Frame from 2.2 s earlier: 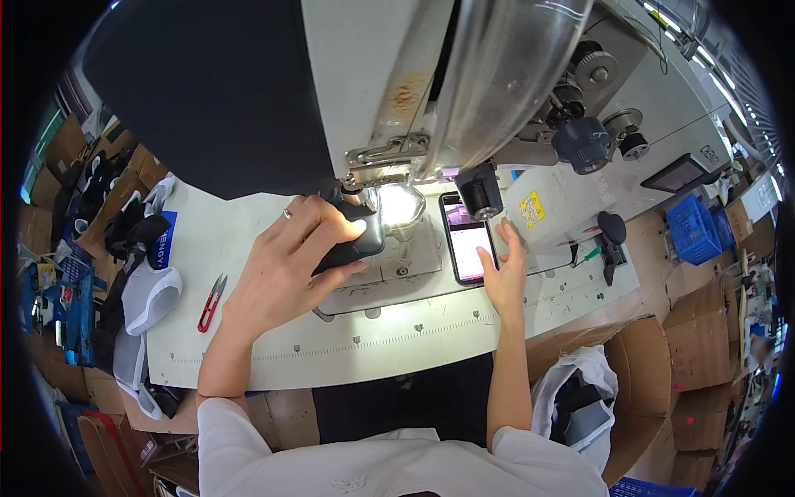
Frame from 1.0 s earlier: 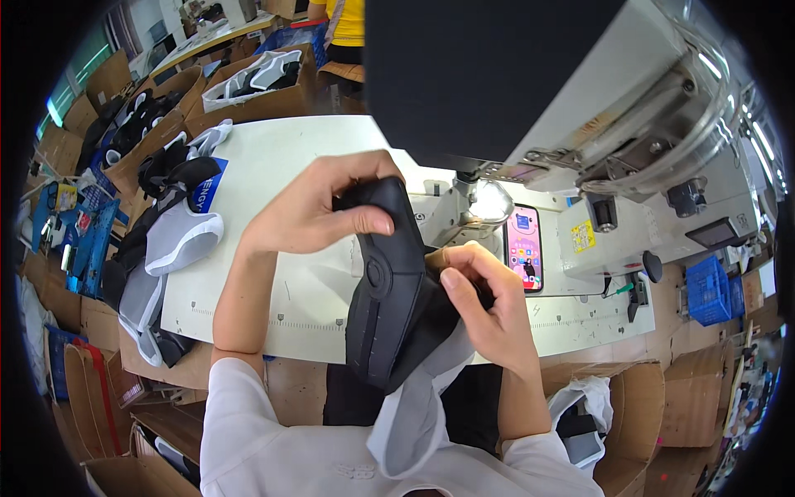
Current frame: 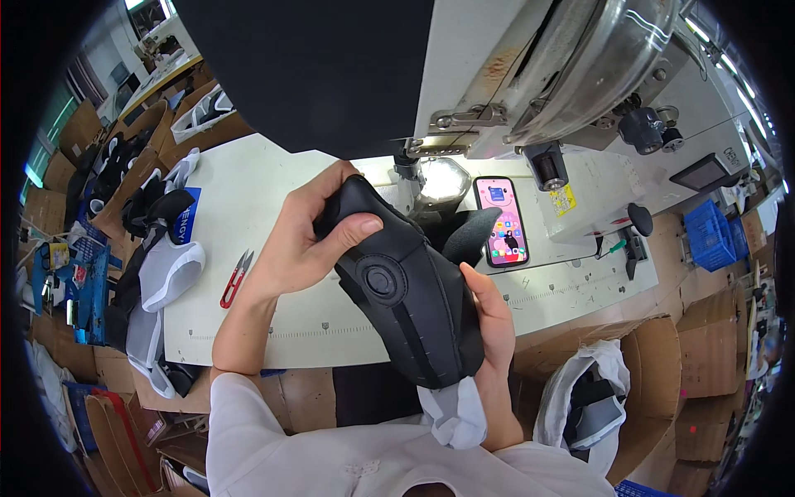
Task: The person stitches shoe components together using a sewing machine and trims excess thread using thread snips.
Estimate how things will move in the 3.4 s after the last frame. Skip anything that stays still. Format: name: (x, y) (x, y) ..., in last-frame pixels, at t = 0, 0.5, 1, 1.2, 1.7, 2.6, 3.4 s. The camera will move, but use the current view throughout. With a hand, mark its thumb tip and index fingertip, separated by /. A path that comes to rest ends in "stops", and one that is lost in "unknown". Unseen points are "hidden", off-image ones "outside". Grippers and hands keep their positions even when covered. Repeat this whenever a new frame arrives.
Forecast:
black shoe upper with grey-white mesh and dial: (410, 301) (400, 315) (400, 316) (405, 305) (392, 298) (383, 294) (394, 287)
left hand: (385, 222)/(364, 201) (374, 234)/(350, 220) (382, 203)/(375, 212) (386, 178)/(389, 187) (385, 189)/(391, 174) (384, 159)/(390, 152) (369, 151)/(378, 144)
right hand: (466, 268)/(424, 262) (523, 279)/(550, 256) (439, 245)/(426, 254) (420, 246)/(414, 243) (420, 217)/(413, 213) (417, 216)/(412, 213) (441, 227)/(431, 231)

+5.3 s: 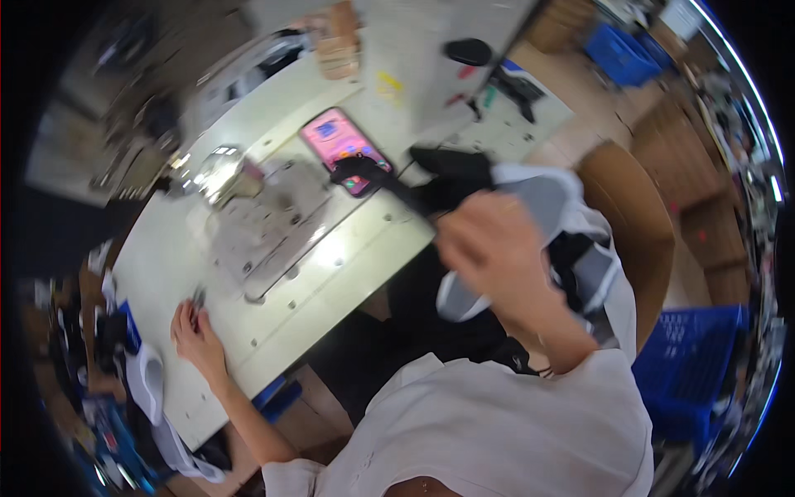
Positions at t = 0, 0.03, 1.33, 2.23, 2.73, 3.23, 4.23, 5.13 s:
black shoe upper with grey-white mesh and dial: (478, 199) (517, 185) hidden hidden hidden hidden hidden hidden
black shoe upper with grey-white mesh and dial: (139, 370) (139, 370) (99, 395) (216, 278) (193, 255) (233, 230) (223, 206) (221, 214)
left hand: (195, 309)/(185, 301) (195, 317)/(182, 306) (143, 403)/(123, 408) (297, 308)/(166, 273) (172, 232)/(160, 208) (217, 230)/(203, 207) (216, 219)/(208, 202) (225, 225)/(204, 197)
right hand: (447, 248)/(444, 232) (489, 227)/(490, 210) (290, 293)/(293, 307) (253, 290)/(245, 261) (326, 118)/(328, 113) (292, 133)/(296, 126) (285, 176)/(274, 175) (283, 199)/(242, 171)

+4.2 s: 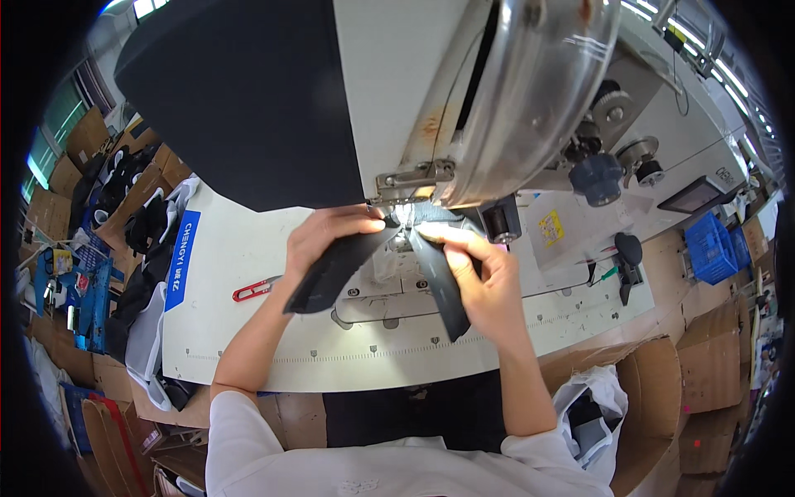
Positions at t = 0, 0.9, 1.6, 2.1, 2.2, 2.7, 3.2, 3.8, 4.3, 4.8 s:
black shoe upper with grey-white mesh and dial: (391, 242) (388, 248) (395, 269) (391, 269) (395, 270) (398, 274) (400, 267) (404, 241) stops
left hand: (369, 242)/(376, 226) (379, 256)/(380, 222) (374, 268)/(392, 232) (369, 274)/(385, 238) (375, 275)/(390, 239) (380, 278)/(393, 242) (381, 280)/(389, 246) (358, 281)/(391, 244) (377, 270)/(390, 249) (354, 295)/(389, 261)
right hand: (448, 251)/(437, 242) (431, 265)/(418, 222) (430, 257)/(422, 235) (420, 258)/(414, 232) (426, 255)/(422, 232) (429, 255)/(426, 233) (416, 246)/(421, 235) (421, 235)/(427, 203) (424, 251)/(434, 211) (421, 249)/(437, 227)

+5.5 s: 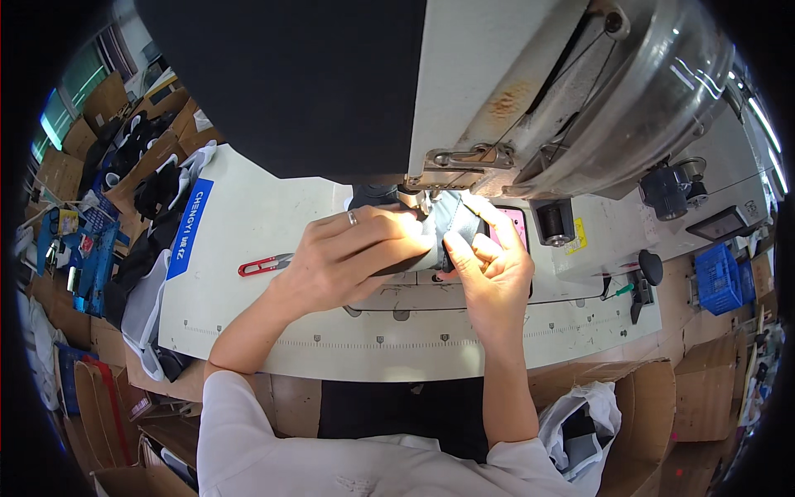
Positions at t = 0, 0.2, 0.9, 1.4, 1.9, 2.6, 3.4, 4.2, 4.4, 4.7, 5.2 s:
black shoe upper with grey-white mesh and dial: (429, 226) (428, 226) (434, 218) (428, 212) (411, 209) (310, 329) (377, 329) (389, 301) (388, 301) (392, 298) (392, 294)
left hand: (383, 262)/(415, 241) (384, 265)/(412, 252) (389, 243)/(411, 233) (391, 228)/(405, 221) (386, 224)/(398, 203) (313, 346)/(279, 265) (323, 336)/(323, 302) (378, 252)/(376, 249) (380, 251)/(378, 246) (383, 247)/(384, 239) (379, 236)/(381, 225)
right hand: (451, 239)/(465, 205) (450, 239)/(462, 216) (451, 238)/(461, 202) (459, 236)/(469, 206) (468, 265)/(478, 236) (340, 352)/(337, 316) (452, 246)/(467, 239) (460, 248)/(456, 234) (457, 246)/(451, 233) stops

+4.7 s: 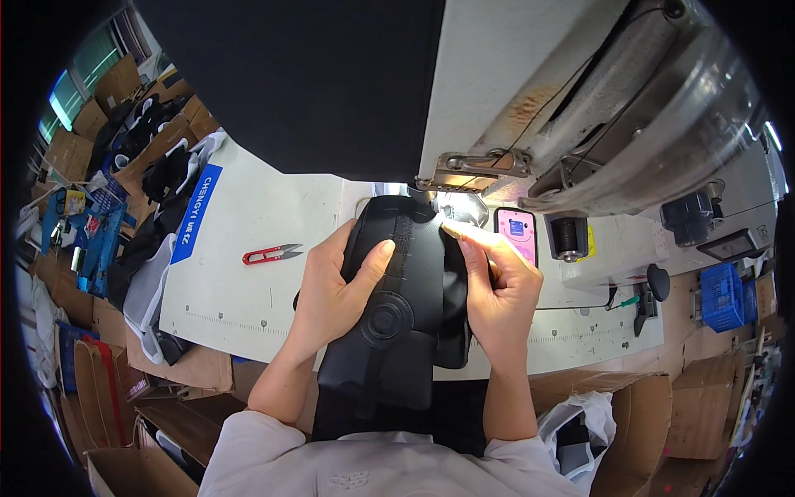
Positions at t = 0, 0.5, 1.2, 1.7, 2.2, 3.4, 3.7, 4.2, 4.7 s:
black shoe upper with grey-white mesh and dial: (395, 296) (395, 291) (417, 286) (422, 286) (432, 269) (444, 270) (448, 267) (452, 261) (456, 261)
left hand: (389, 244)/(391, 236) (386, 233)/(388, 221) (387, 406)/(416, 380) (419, 390)/(429, 362) (413, 349)/(427, 327) (370, 294)/(429, 272) (372, 280)/(428, 262) (382, 269)/(431, 251) (387, 262)/(431, 248)
right hand: (467, 246)/(460, 232) (462, 243)/(462, 228) (490, 282)/(479, 268) (492, 288)/(464, 274) (487, 263)/(463, 245) (487, 254)/(473, 238) (498, 233)/(494, 226) (488, 266)/(510, 224) (481, 253)/(507, 226)

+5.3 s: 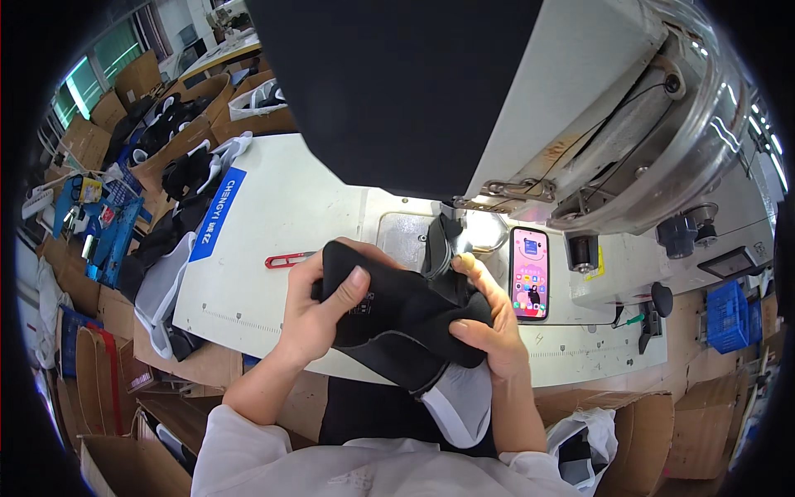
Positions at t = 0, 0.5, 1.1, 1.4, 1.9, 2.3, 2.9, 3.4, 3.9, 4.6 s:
black shoe upper with grey-white mesh and dial: (404, 326) (403, 345) (430, 252) (427, 255) (427, 254) (425, 250) (426, 251) (325, 214) (365, 340) (414, 314)
left hand: (366, 267)/(385, 264) (375, 292)/(385, 283) (412, 267)/(440, 244) (405, 282)/(441, 262) (406, 272)/(436, 261) (405, 271)/(428, 264) (401, 255)/(426, 243) (273, 158)/(272, 141) (376, 256)/(384, 193) (416, 206)/(423, 189)
right hand: (451, 333)/(446, 259) (451, 344)/(468, 256) (495, 219)/(493, 206) (474, 226)/(469, 213) (475, 229)/(468, 219) (482, 234)/(474, 226) (485, 224)/(477, 217) (371, 322)/(359, 296) (375, 332)/(391, 323) (451, 262)/(454, 255)

